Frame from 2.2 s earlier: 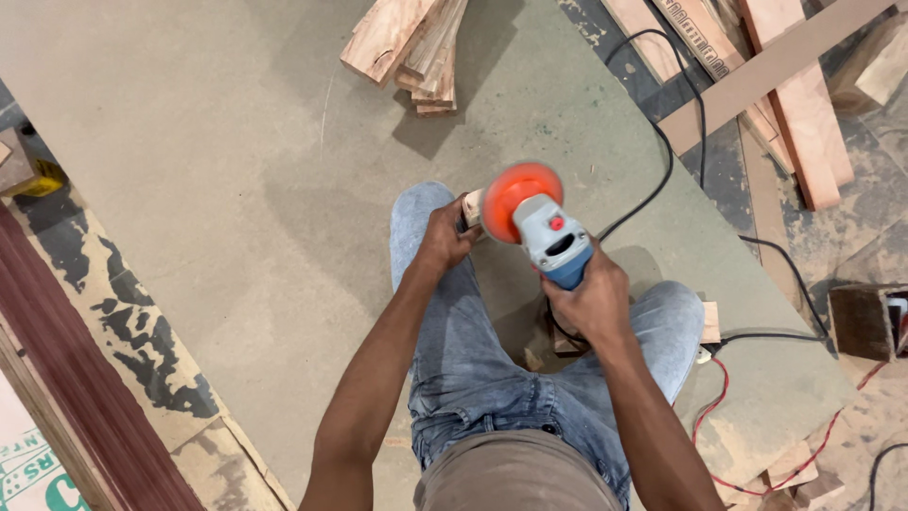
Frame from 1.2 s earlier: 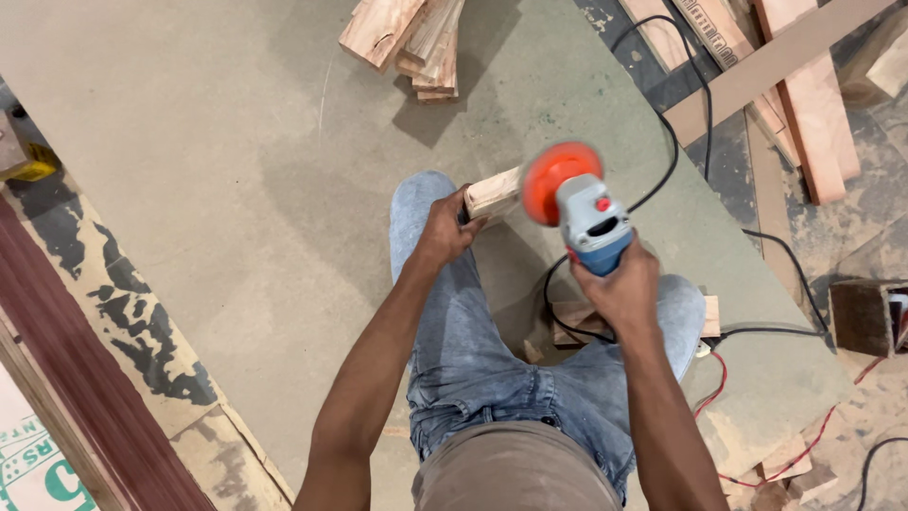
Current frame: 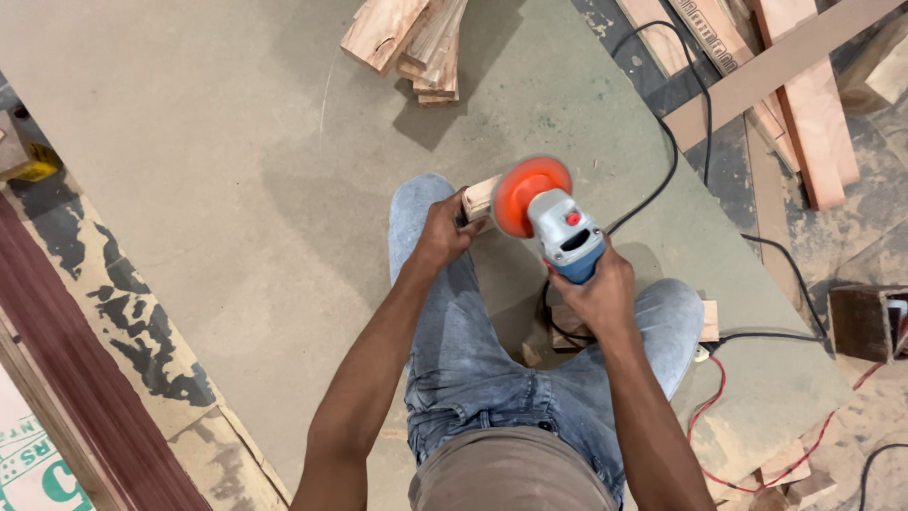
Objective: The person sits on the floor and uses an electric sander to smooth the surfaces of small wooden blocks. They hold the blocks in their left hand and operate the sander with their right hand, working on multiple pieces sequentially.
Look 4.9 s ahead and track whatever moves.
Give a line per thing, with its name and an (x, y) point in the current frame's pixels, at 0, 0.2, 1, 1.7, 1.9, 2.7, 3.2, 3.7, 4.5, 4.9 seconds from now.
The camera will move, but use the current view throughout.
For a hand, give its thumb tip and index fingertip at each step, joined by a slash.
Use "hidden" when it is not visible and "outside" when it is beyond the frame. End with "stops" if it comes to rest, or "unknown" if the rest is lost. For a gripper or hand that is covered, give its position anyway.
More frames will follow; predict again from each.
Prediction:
electric sander with orange disc: (563, 230) (588, 219) (548, 231) (678, 214) (679, 221) (609, 233) (535, 242) (570, 231) (582, 232) (625, 221)
short wooden plank: (480, 199) (492, 193) (472, 201) (500, 171) (480, 175) (506, 183) (538, 164) (485, 196) (495, 195) (512, 197)
left hand: (482, 222)/(480, 196) (483, 221)/(481, 194) (478, 225)/(480, 194) (499, 195)/(494, 141) (495, 174)/(484, 135) (490, 210)/(491, 178) (499, 224)/(497, 183) (482, 220)/(488, 186) (492, 218)/(501, 187) (498, 217)/(499, 186)
right hand: (549, 267)/(582, 231) (572, 256)/(605, 232) (540, 269)/(573, 226) (637, 234)/(664, 220) (639, 238)/(667, 223) (578, 261)/(604, 247) (529, 281)/(560, 243) (552, 269)/(587, 238) (568, 271)/(600, 238) (597, 251)/(630, 234)

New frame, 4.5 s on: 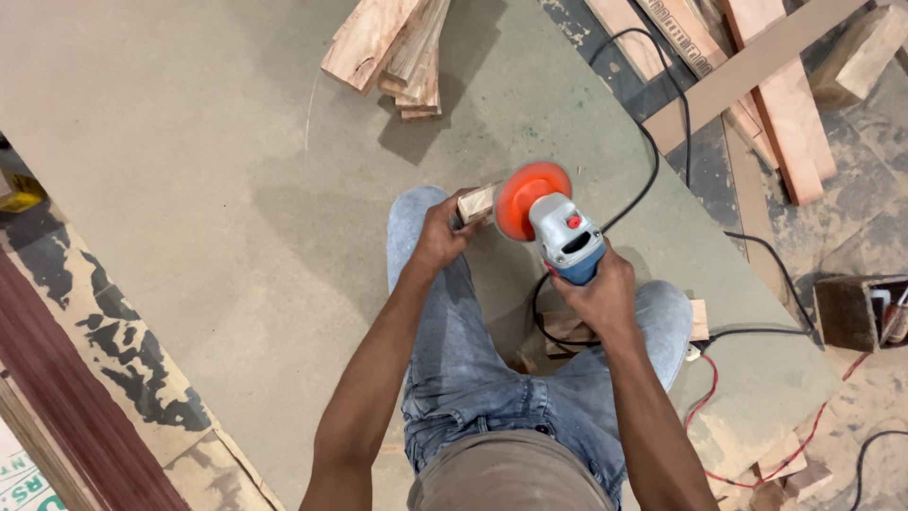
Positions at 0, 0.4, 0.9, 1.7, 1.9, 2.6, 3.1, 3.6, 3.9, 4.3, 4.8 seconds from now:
electric sander with orange disc: (565, 234) (606, 221) (551, 234) (585, 226) (620, 219) (608, 220) (543, 236) (579, 218) (593, 218) (535, 239) (535, 238)
short wooden plank: (478, 203) (495, 204) (471, 203) (492, 198) (497, 200) (496, 197) (469, 206) (487, 200) (492, 200) (466, 207) (465, 210)
right hand: (554, 273)/(582, 239) (580, 251)/(611, 233) (541, 274)/(570, 239) (568, 261)/(600, 237) (591, 251)/(624, 236) (583, 255)/(616, 234) (539, 275)/(569, 244) (563, 259)/(599, 231) (574, 258)/(608, 229) (534, 276)/(563, 240) (536, 276)/(565, 244)

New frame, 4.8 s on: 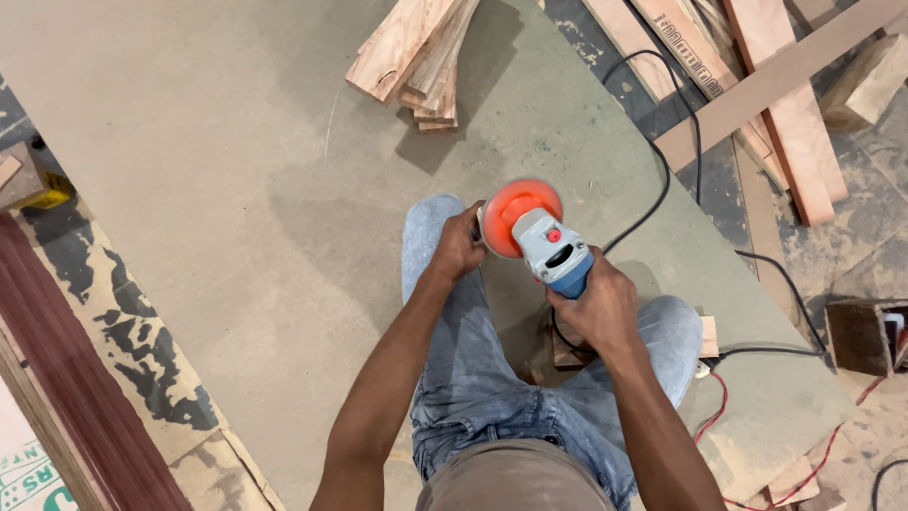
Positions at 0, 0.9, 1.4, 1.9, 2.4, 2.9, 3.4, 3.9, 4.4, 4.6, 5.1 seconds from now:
electric sander with orange disc: (549, 247) (626, 227) (616, 229) (544, 248) (625, 222) (557, 251) (671, 234) (634, 238) (600, 264) (579, 272) (556, 275)
short wooden plank: (480, 220) (509, 212) (503, 211) (475, 219) (505, 212) (479, 221) (509, 210) (484, 202) (482, 212) (492, 208) (484, 208)
left hand: (489, 242)/(494, 207) (493, 236)/(493, 206) (490, 237)/(491, 208) (487, 238)/(491, 208) (493, 236)/(492, 208) (482, 241)/(492, 210) (505, 229)/(499, 191) (495, 194)/(481, 177) (450, 174)/(479, 178) (457, 176)/(485, 181) (457, 181)/(484, 184)
right hand: (549, 285)/(578, 254) (599, 262)/(633, 240) (596, 265)/(628, 239) (546, 286)/(574, 251) (599, 259)/(636, 238) (553, 288)/(583, 254) (635, 252)/(662, 240) (601, 261)/(626, 247) (573, 289)/(599, 272) (559, 301)/(589, 277) (546, 305)/(573, 273)

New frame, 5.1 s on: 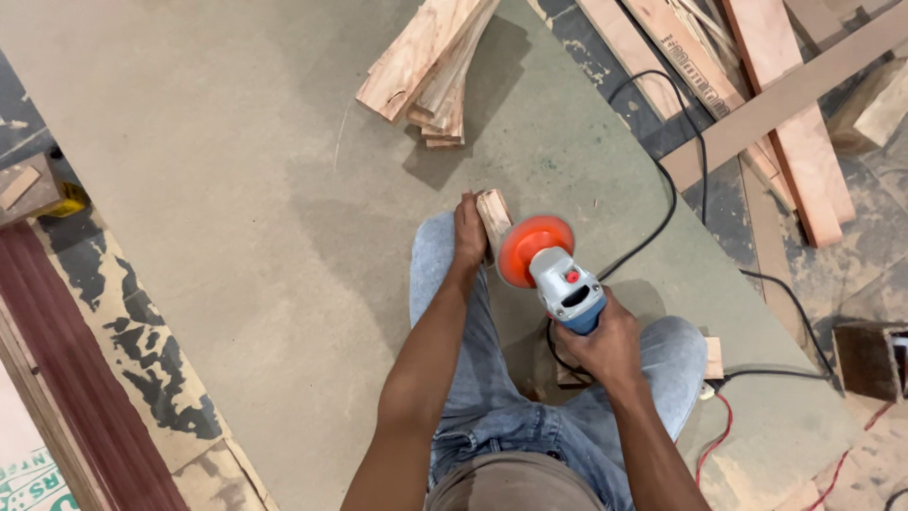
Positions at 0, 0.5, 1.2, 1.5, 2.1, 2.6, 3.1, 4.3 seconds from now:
electric sander with orange disc: (565, 287) (579, 280) (598, 275) (573, 284) (570, 285) (631, 263) (676, 264) (580, 281)
short wooden plank: (492, 217) (497, 222) (498, 221) (495, 220) (497, 219) (504, 222) (511, 237) (477, 221)
left hand: (466, 189)/(492, 193) (468, 189)/(493, 195) (468, 187)/(494, 195) (466, 190)/(495, 198) (468, 188)/(493, 194) (467, 187)/(494, 194) (517, 251)/(506, 215) (438, 186)/(472, 192)
right hand: (555, 317)/(583, 285) (569, 314)/(598, 286) (582, 310)/(611, 284) (563, 319)/(591, 289) (562, 319)/(591, 287) (606, 292)/(636, 276) (641, 279)/(662, 265) (559, 308)/(585, 284)

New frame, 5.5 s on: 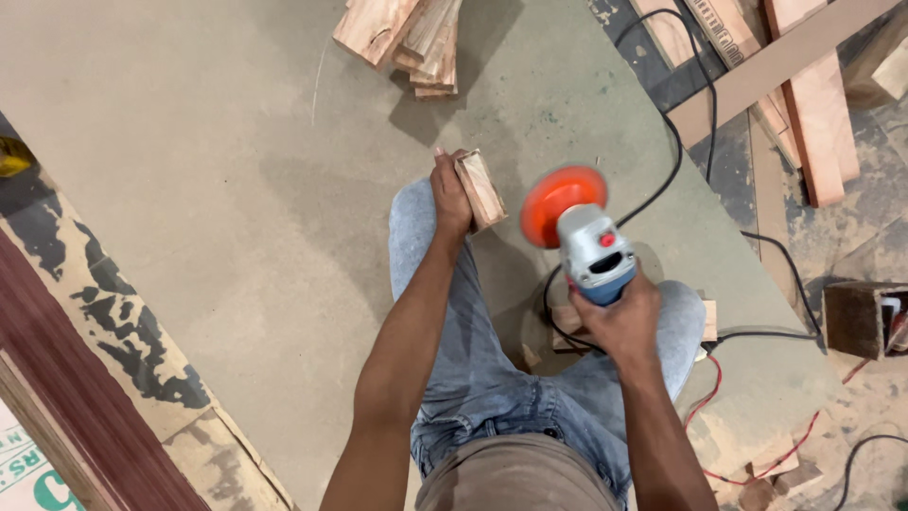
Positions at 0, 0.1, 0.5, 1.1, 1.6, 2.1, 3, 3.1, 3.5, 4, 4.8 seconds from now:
electric sander with orange disc: (593, 251) (572, 252) (572, 255) (562, 255) (589, 243) (559, 256) (636, 246) (662, 259) (714, 270) (681, 250) (869, 167)
short wooden plank: (480, 189) (476, 190) (477, 192) (474, 188) (477, 191) (471, 194) (481, 198) (484, 196) (477, 193) (478, 2) outside
left hand: (438, 151)/(472, 153) (437, 153)/(473, 156) (438, 154)/(472, 157) (438, 153)/(469, 157) (438, 153)/(470, 157) (436, 157)/(472, 162) (439, 162)/(471, 164) (441, 170)/(463, 160) (481, 239)/(441, 179) (494, 67)/outside (454, 76)/(442, 27)
right hand: (571, 284)/(604, 257) (556, 288)/(588, 258) (557, 289)/(588, 260) (555, 294)/(581, 258) (564, 284)/(596, 255) (552, 298)/(582, 262) (606, 280)/(634, 261) (626, 279)/(649, 264) (689, 273)/(708, 255) (662, 246)/(674, 237) (860, 162)/(887, 163)

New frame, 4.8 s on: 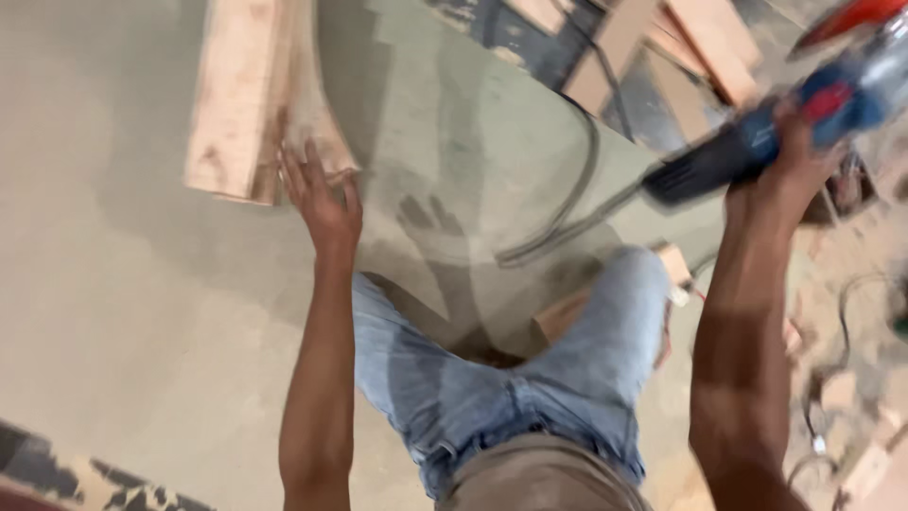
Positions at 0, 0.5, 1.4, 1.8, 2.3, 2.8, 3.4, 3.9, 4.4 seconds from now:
electric sander with orange disc: (802, 114) outside (785, 262) (751, 265) (737, 272) (728, 268) (733, 271) (758, 267) (760, 266)
short wooden plank: (566, 314) (566, 314) (512, 254) (498, 250) (504, 254) (518, 266) (529, 262) (571, 282) (508, 298)
left hand: (349, 178)/(312, 143) (558, 274)/(549, 248) (530, 314)/(534, 311) (488, 300)/(499, 309) (515, 319)/(499, 319) (534, 370)/(528, 330) (518, 343)/(476, 305) (643, 316)/(595, 267) (601, 278)/(592, 253)
right hand: (789, 114)/(819, 100) (898, 208)/outside (795, 245)/(810, 231) (738, 256)/(759, 237) (721, 260)/(738, 246) (715, 260)/(732, 246) (726, 258)/(738, 248) (745, 258)/(757, 247) (746, 256)/(760, 245)

